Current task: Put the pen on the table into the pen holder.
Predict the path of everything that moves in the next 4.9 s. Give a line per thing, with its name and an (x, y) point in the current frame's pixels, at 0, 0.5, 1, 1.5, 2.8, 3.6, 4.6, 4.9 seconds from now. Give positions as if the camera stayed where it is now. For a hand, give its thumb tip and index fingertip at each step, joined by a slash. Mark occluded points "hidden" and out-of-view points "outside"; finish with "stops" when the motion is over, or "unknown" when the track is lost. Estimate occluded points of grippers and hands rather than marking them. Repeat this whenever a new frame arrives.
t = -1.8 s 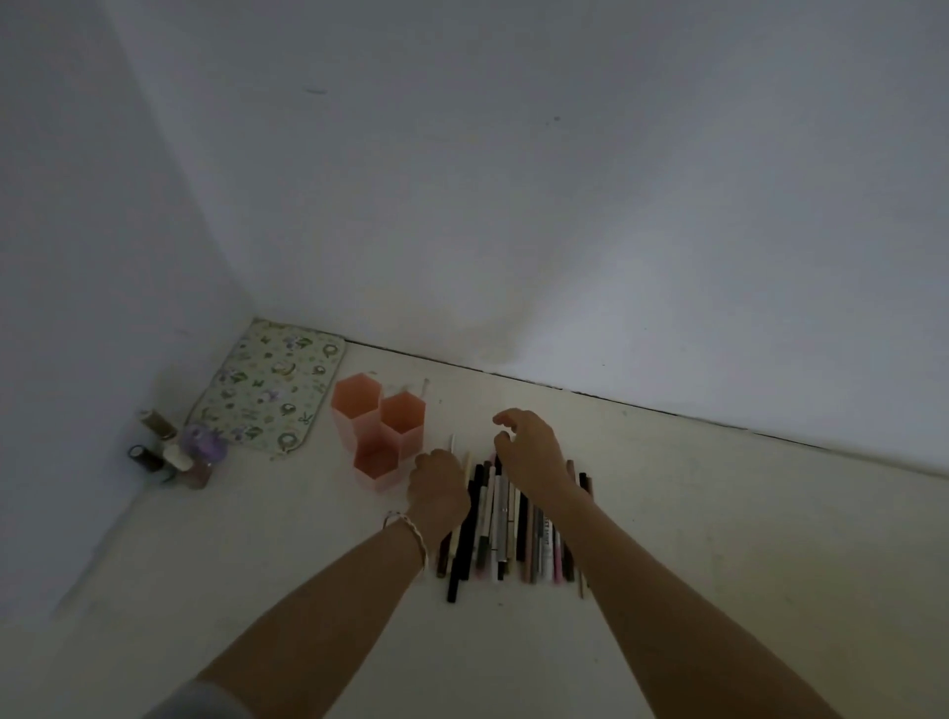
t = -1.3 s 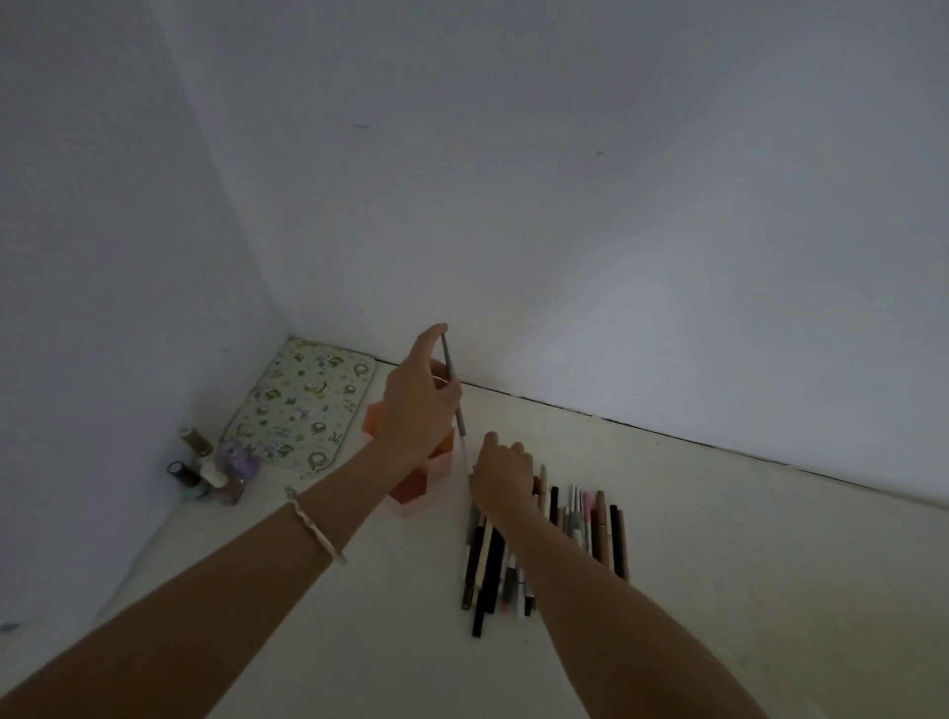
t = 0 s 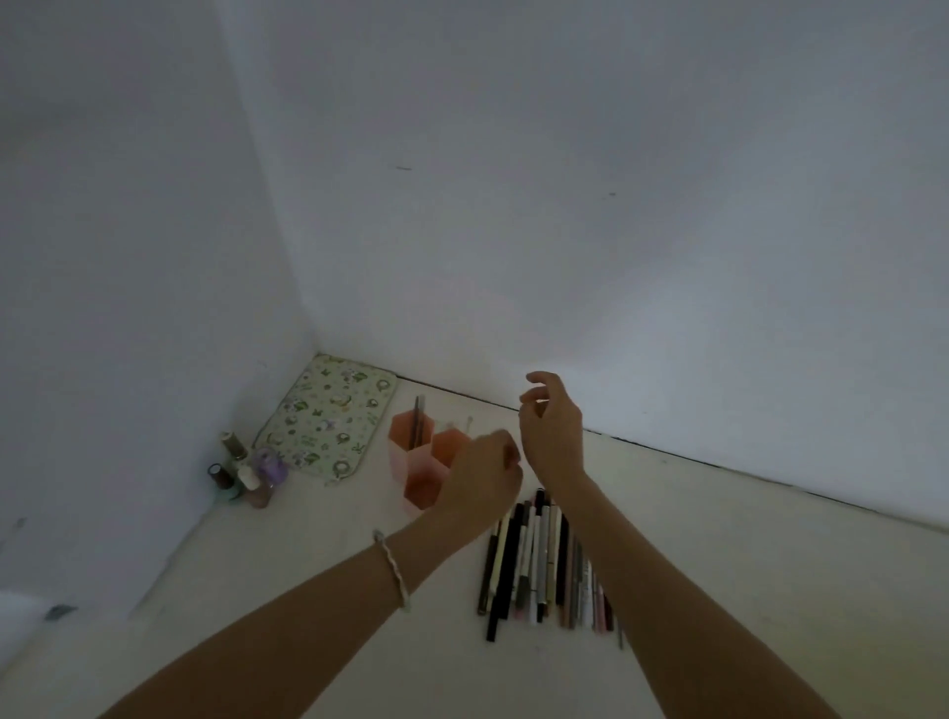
cream pen: (500, 553) (492, 484) (485, 415) (433, 367) hidden hidden hidden hidden
dark brown pen with pale end: (488, 568) (488, 568) (488, 568) (488, 568) hidden (420, 373) hidden hidden
left hand: (507, 459)/(515, 461) (491, 518)/(490, 502) (490, 410)/(483, 348) (434, 356)/(412, 305) (494, 593)/(482, 552) (423, 365)/(399, 306) (472, 441)/(483, 445) (501, 538)/(499, 524)
right hand: (533, 406)/(527, 380) (566, 449)/(556, 433) (500, 494)/(513, 500) (508, 457)/(513, 474) (572, 438)/(561, 425) (573, 446)/(570, 464) (518, 397)/(513, 379) (587, 434)/(575, 420)

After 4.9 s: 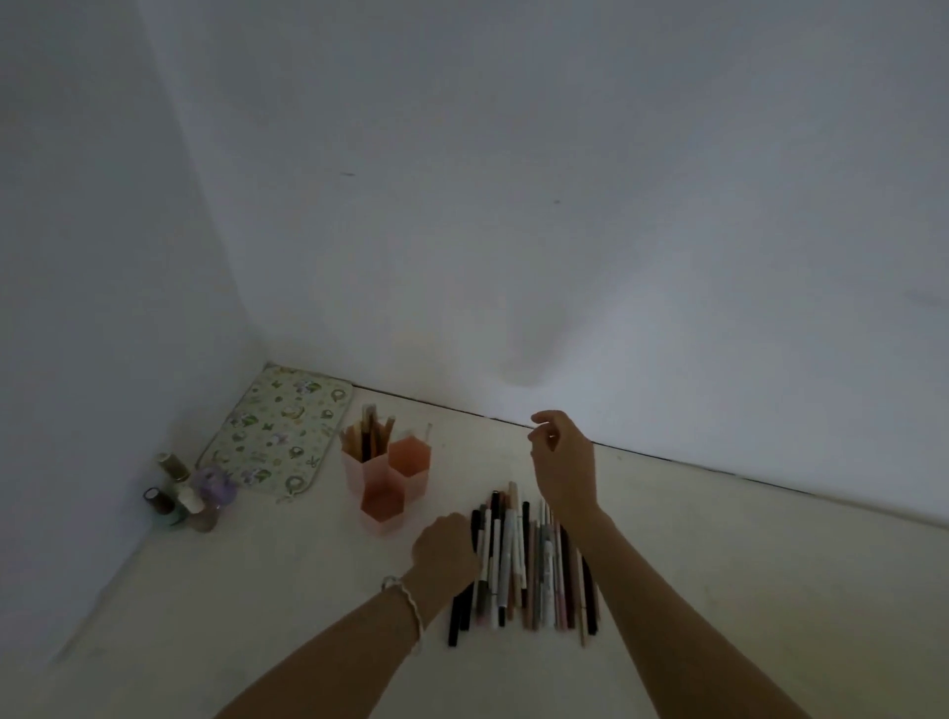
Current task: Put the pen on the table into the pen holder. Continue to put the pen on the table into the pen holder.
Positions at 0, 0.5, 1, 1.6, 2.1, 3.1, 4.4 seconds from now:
thick black pen: (467, 600) (467, 522) (371, 393) (358, 442) hidden hidden hidden
pale pink-beige pen: (515, 543) (515, 543) (499, 509) (381, 417) hidden hidden hidden
long black pen: (455, 615) (455, 615) (455, 615) (455, 615) (455, 615) (348, 368) hidden
left hand: (463, 544)/(461, 531) (473, 504)/(466, 490) (375, 380)/(358, 332) (310, 407)/(322, 380) (453, 532)/(450, 522) (374, 372)/(327, 310) (465, 527)/(457, 508)
right hand: (543, 436)/(532, 423) (521, 484)/(526, 497) (501, 461)/(509, 471) (401, 392)/(395, 384) (499, 433)/(490, 417) (448, 477)/(456, 495) (525, 455)/(515, 430)

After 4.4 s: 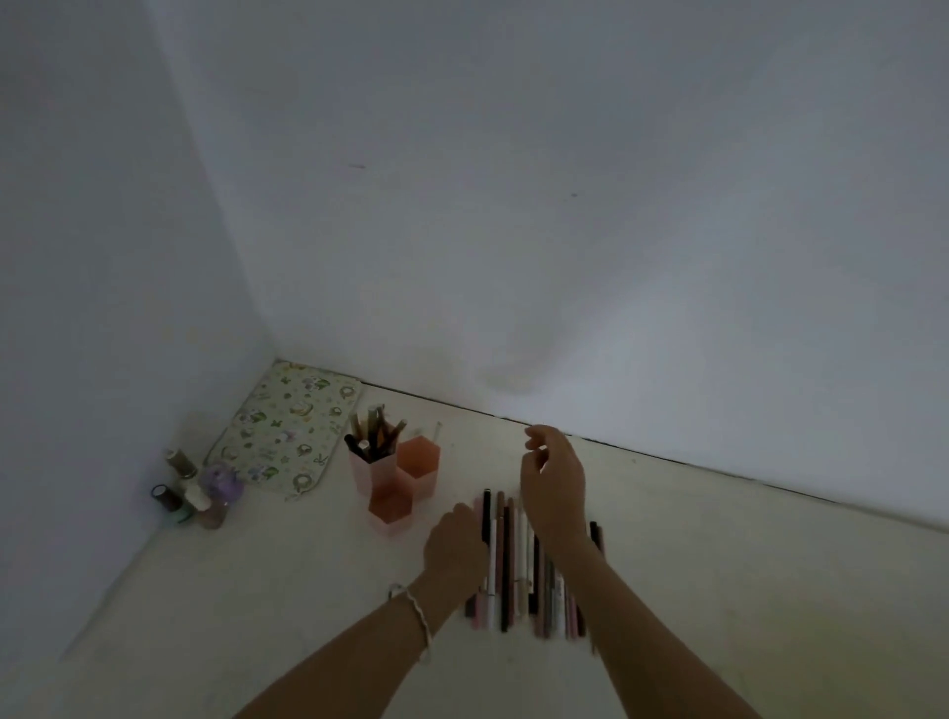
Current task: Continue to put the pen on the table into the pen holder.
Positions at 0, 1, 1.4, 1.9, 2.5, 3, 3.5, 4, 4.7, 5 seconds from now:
white pen with gray cap: (470, 600) (360, 370) hidden hidden hidden hidden hidden hidden hidden hidden
black and white pen: (486, 537) (486, 483) (438, 389) hidden hidden hidden hidden hidden hidden hidden
pink and silver pen: (479, 593) (479, 593) (479, 593) (479, 593) (462, 504) (453, 458) hidden hidden (351, 446) (351, 446)
white pen with silver band: (492, 578) (492, 578) (492, 578) (492, 578) (492, 578) (492, 578) (470, 394) hidden hidden hidden
dusty pink pencil: (500, 544) (500, 544) (500, 544) (500, 544) (500, 544) (500, 544) (500, 544) (500, 544) (500, 544) (501, 464)
left hand: (474, 530)/(466, 510) (363, 362)/(341, 314) (335, 415)/(339, 402) (378, 431)/(390, 436) (448, 530)/(449, 485) (463, 442)/(458, 372) (364, 416)/(365, 389) (334, 411)/(347, 383) (494, 530)/(484, 496) (502, 478)/(490, 399)
right hand: (536, 458)/(527, 432) (489, 448)/(498, 466) (465, 358)/(476, 340) (435, 427)/(424, 406) (524, 475)/(519, 469) (473, 529)/(482, 531) (485, 380)/(490, 362) (400, 436)/(394, 421) (568, 467)/(557, 450) (515, 504)/(522, 516)

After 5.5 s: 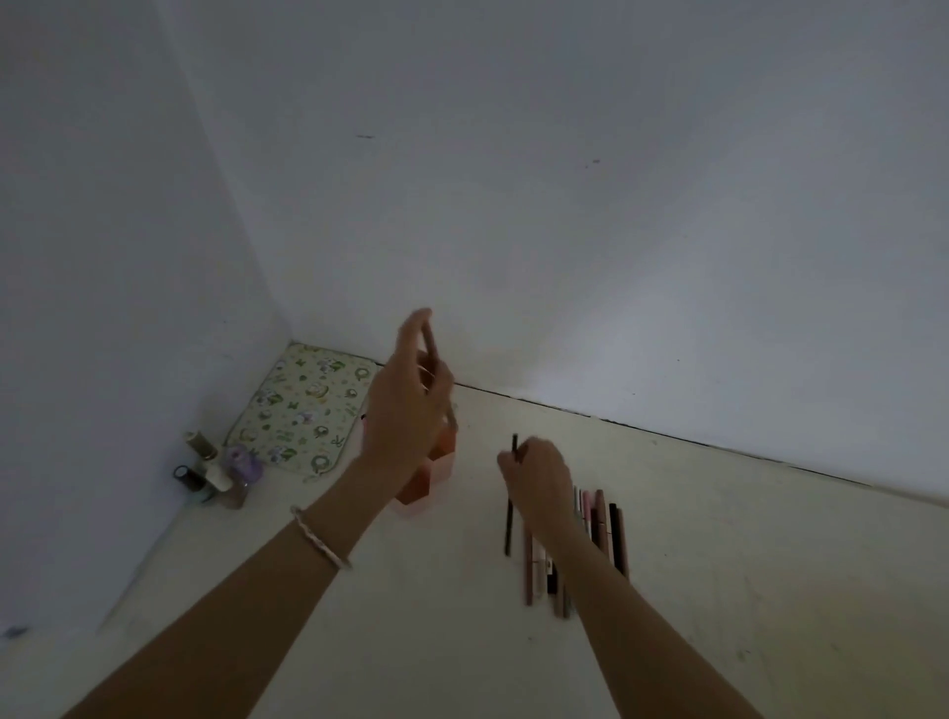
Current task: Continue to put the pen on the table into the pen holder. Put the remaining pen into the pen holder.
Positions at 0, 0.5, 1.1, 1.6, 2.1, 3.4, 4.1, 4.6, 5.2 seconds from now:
thin black pencil: (512, 495) (433, 392) hidden hidden hidden hidden hidden hidden hidden
reddish brown pencil: (528, 560) (528, 560) (528, 560) (528, 560) (519, 469) (365, 391) hidden hidden hidden
slim white pen: hidden hidden hidden hidden (507, 540) (507, 540) (507, 540) (502, 490) (496, 422)
left hand: (442, 359)/(430, 310) (361, 396)/(357, 371) (398, 400)/(409, 383) (542, 519)/(524, 506) (515, 452)/(497, 393) (377, 381)/(371, 350) (370, 404)/(384, 398) (505, 521)/(483, 478) (497, 430)/(496, 377)
right hand: (507, 458)/(515, 472) (487, 363)/(502, 337) (471, 411)/(464, 377) (602, 460)/(588, 441) (552, 468)/(553, 487) (528, 354)/(533, 341) (423, 422)/(405, 406) (588, 451)/(574, 423) (518, 505)/(530, 517)

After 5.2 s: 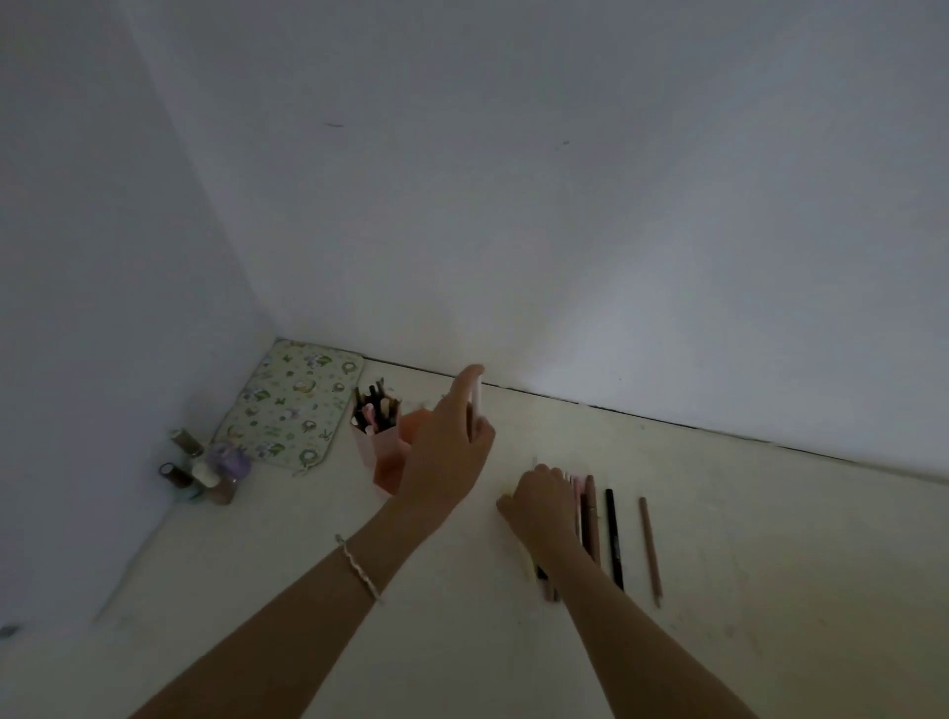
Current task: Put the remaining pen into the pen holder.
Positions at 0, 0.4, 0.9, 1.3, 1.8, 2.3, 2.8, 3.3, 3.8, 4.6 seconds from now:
slim white pen: (476, 408) (354, 381) hidden hidden hidden hidden hidden hidden hidden hidden
pale yellow pen: (528, 557) (486, 396) (381, 380) hidden hidden hidden hidden hidden hidden hidden
thin white pen: (517, 512) (517, 512) (517, 512) (517, 512) (517, 512) (538, 431) (439, 340) (416, 419) stops
black pen: (541, 518) (541, 518) (541, 518) (541, 518) (541, 518) (541, 518) (523, 450) (465, 392) (431, 416) (431, 416)
tan brown pencil: (554, 549) (554, 549) (554, 549) (554, 549) (554, 549) (554, 549) (554, 549) (554, 549) (554, 549) (533, 507)
left hand: (482, 417)/(479, 364) (358, 366)/(343, 329) (310, 382)/(310, 349) (350, 388)/(359, 365) (534, 501)/(528, 493) (526, 465)/(510, 442) (446, 369)/(428, 304) (409, 371)/(407, 353) (518, 460)/(522, 449) (539, 488)/(526, 461)
right hand: (507, 493)/(520, 504) (504, 374)/(506, 387) (420, 368)/(427, 343) (430, 408)/(422, 386) (616, 440)/(603, 420) (564, 458)/(566, 465) (534, 405)/(543, 422) (499, 364)/(494, 364) (565, 392)/(562, 378) (607, 450)/(595, 442)

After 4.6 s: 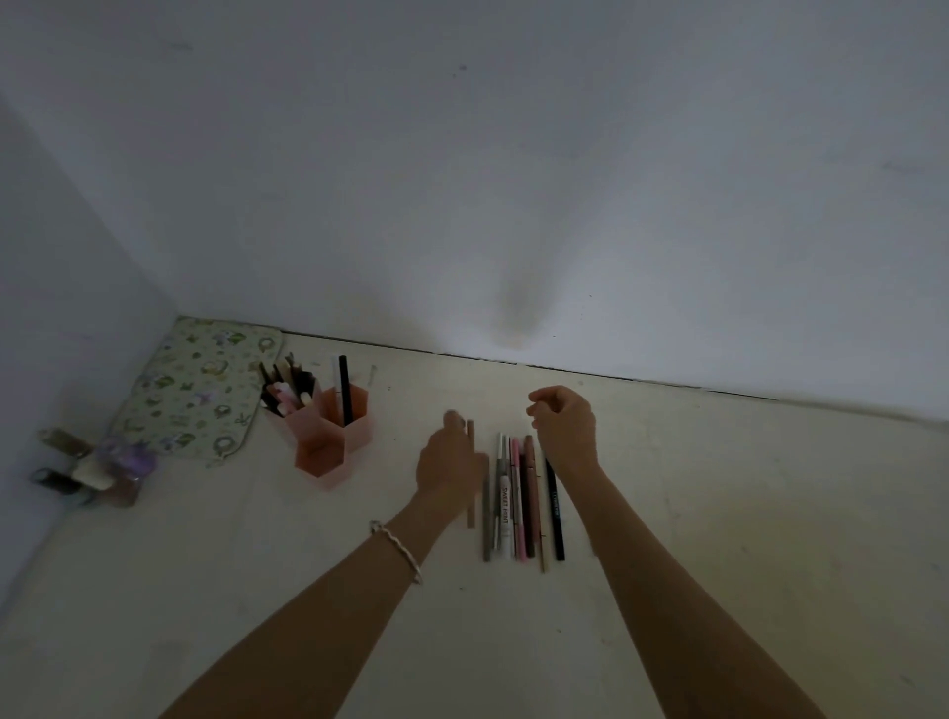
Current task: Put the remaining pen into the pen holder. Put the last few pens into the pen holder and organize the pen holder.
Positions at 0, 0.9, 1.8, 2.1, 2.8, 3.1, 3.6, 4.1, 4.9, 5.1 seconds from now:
tan brown pencil: (470, 473) hidden (342, 390) (342, 390) (342, 390) (342, 390) (342, 390) (342, 390) hidden hidden
gray pencil: (486, 511) (423, 365) (366, 391) (366, 391) (366, 391) (366, 391) (366, 391) (366, 391) hidden hidden
thin silver and white pen: (497, 492) (497, 492) (458, 454) (447, 450) (390, 413) (369, 399) (337, 377) (337, 377) hidden hidden
white pen with printed lettering: (506, 507) (506, 507) (506, 507) (506, 507) (404, 373) (363, 395) (357, 399) (357, 399) hidden hidden
thin gray pen with white tip: hidden hidden (507, 479) (507, 479) (507, 479) (507, 479) (507, 479) (507, 479) (416, 351) (336, 331)
rose brown pencil: (578, 489) (578, 489) (578, 489) (578, 489) (578, 489) (578, 489) hidden hidden (569, 429) (475, 375)
left hand: (477, 454)/(462, 427) (334, 352)/(343, 340) (460, 471)/(446, 441) (458, 437)/(440, 362) (331, 355)/(325, 343) (311, 340)/(321, 305) (496, 477)/(494, 476) (502, 481)/(499, 478) (421, 340)/(418, 276) (350, 311)/(342, 273)
right hand: (542, 409)/(529, 402) (456, 330)/(452, 342) (529, 420)/(518, 412) (497, 461)/(503, 456) (429, 351)/(440, 337) (375, 382)/(376, 369) (556, 394)/(543, 382) (588, 427)/(574, 413) (571, 438)/(581, 391) (491, 364)/(500, 317)

